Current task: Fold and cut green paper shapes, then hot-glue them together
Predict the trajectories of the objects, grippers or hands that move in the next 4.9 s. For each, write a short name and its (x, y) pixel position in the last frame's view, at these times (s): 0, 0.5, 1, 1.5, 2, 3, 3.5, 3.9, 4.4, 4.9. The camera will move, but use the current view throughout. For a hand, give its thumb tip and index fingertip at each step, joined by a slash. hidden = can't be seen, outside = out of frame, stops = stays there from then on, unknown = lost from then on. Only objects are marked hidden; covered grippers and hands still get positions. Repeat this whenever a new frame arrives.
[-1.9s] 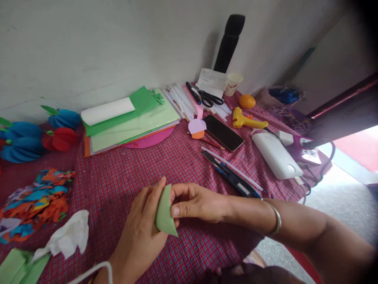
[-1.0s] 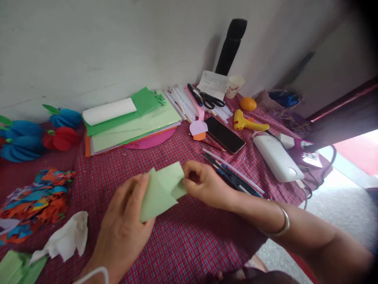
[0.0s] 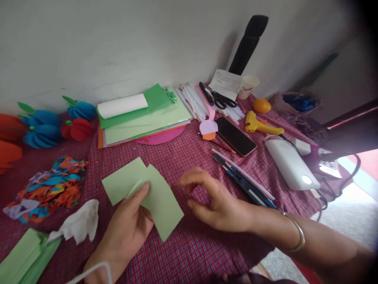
light green paper piece: (161, 203) (167, 205) (172, 213) (172, 210) (173, 209) (169, 203) (171, 205) (170, 208) (176, 207) (181, 217)
left hand: (152, 186)/(150, 177) (159, 192)/(174, 186) (182, 224)/(182, 187) (182, 217)/(190, 202) (180, 215)/(186, 200) (163, 221)/(167, 206) (163, 216)/(167, 198) unknown
right hand: (191, 204)/(179, 189) (176, 223)/(175, 225) (179, 210)/(178, 212) (180, 206)/(179, 209) (179, 205)/(180, 207) (182, 195)/(186, 198) (182, 194)/(187, 197) (180, 196)/(185, 193) (182, 194)/(190, 196) (183, 204)/(189, 206)

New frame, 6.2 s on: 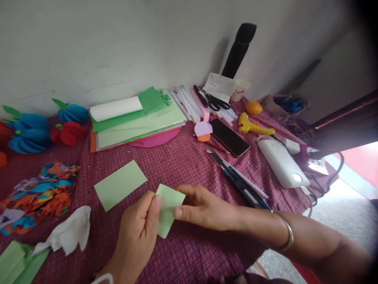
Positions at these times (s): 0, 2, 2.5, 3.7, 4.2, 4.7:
light green paper piece: (168, 208) hidden (169, 202) (162, 189) (164, 191) (166, 190)
right hand: (175, 210)/(176, 210) (178, 197)/(180, 203) (173, 204)/(180, 207) (174, 207)/(173, 217) (177, 206)/(173, 217) (173, 203)/(175, 217)

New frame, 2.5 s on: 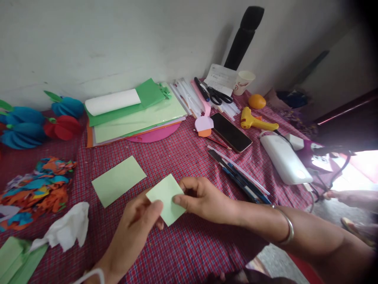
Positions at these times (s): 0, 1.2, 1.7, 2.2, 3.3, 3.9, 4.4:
light green paper piece: (168, 199) (161, 185) (163, 187) (164, 186) (170, 199) (185, 217) (182, 217)
right hand: (173, 201)/(180, 204) (173, 205)/(172, 214) (176, 203)/(172, 214) (172, 200)/(174, 214) (175, 194)/(184, 191) (171, 217)/(179, 207) (173, 209)/(175, 194)

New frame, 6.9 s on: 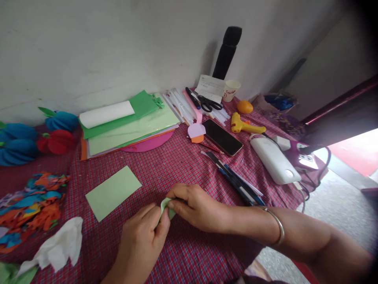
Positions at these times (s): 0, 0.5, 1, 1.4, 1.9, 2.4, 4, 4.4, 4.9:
light green paper piece: (167, 209) (169, 227) (166, 219) (144, 250) outside outside hidden hidden hidden
light green paper piece: (113, 192) (113, 192) (113, 192) (113, 192) (113, 192) (113, 192) (145, 220) (148, 201) (143, 217)
left hand: (164, 210)/(161, 230) (160, 219)/(161, 238) (157, 210)/(149, 238) (128, 252)/outside outside outside (136, 239)/(138, 233) (149, 213)/(149, 201) (143, 218)/(150, 209)
right hand: (170, 204)/(168, 211) (167, 224)/(172, 219) (176, 193)/(181, 210) (144, 283)/outside outside (132, 256)/(149, 265) (151, 230)/(145, 221) (172, 188)/(163, 175) (162, 242)/(157, 246)

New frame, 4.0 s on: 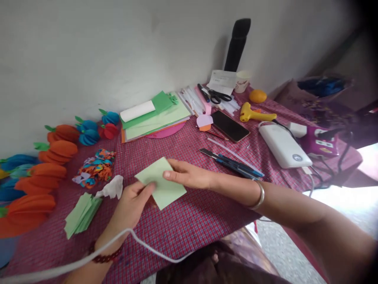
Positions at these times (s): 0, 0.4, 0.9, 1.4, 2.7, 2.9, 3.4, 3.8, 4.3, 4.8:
light green paper piece: (161, 182) (163, 171) (159, 179) (166, 180) (168, 182) stops
left hand: (154, 187)/(155, 185) (162, 172)/(163, 166) (158, 175)/(163, 171) (163, 182)/(169, 163) (166, 187)/(171, 167) (164, 183)/(170, 168) (160, 176)/(168, 167) (164, 183)/(168, 172) (162, 186)/(166, 173) (164, 191)/(165, 176)
right hand: (162, 176)/(159, 174) (179, 159)/(173, 150) (168, 186)/(166, 189) (172, 175)/(172, 179) (172, 177)/(171, 181) (172, 177)/(170, 182) (171, 168)/(174, 173) stops

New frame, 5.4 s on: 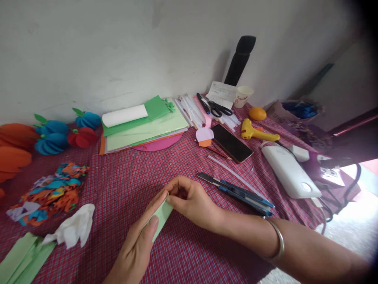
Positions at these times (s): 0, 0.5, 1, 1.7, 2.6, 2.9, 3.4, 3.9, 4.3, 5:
light green paper piece: (161, 216) (160, 216) (164, 229) (161, 227) (161, 225) (161, 221) (147, 211) (148, 210) (163, 222) (170, 233)
left hand: (159, 221)/(163, 196) (150, 213)/(162, 196) (161, 222)/(154, 236) (154, 219)/(151, 240) (154, 218)/(154, 237) (152, 216)/(148, 239) (140, 209)/(142, 223) (141, 211)/(143, 224) (155, 219)/(150, 238) (163, 223)/(162, 241)
right hand: (167, 200)/(166, 194) (170, 201)/(174, 202) (171, 215)/(173, 212) (153, 237)/(164, 225) (154, 228)/(162, 222) (158, 210)/(174, 214) (156, 214)/(167, 227) (164, 201)/(177, 216) (158, 222)/(176, 226) (167, 205)/(183, 218)

